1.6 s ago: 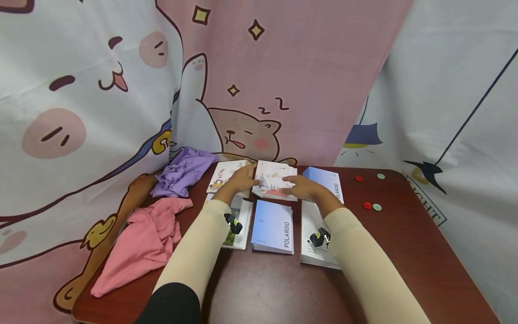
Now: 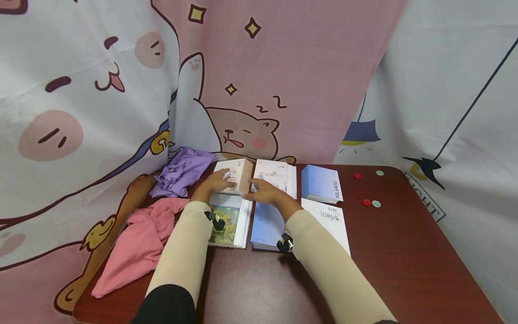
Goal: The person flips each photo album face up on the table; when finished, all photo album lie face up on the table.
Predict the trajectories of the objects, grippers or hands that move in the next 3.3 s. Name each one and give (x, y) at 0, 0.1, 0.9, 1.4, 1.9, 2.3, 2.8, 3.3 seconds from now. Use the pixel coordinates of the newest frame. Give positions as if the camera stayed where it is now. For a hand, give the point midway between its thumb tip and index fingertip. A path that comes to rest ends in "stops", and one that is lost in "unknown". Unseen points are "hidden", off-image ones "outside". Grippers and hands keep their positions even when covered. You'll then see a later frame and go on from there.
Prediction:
cream illustrated photo album with peach spine: (232, 176) (232, 176) (233, 173) (238, 168) (235, 166) (233, 167) (230, 168) (229, 173)
left hand: (238, 176) (237, 177) (238, 178) (242, 168) (235, 159) (234, 159) (228, 161) (225, 168)
right hand: (251, 187) (250, 187) (247, 189) (252, 180) (246, 177) (243, 184) (252, 183) (266, 180)

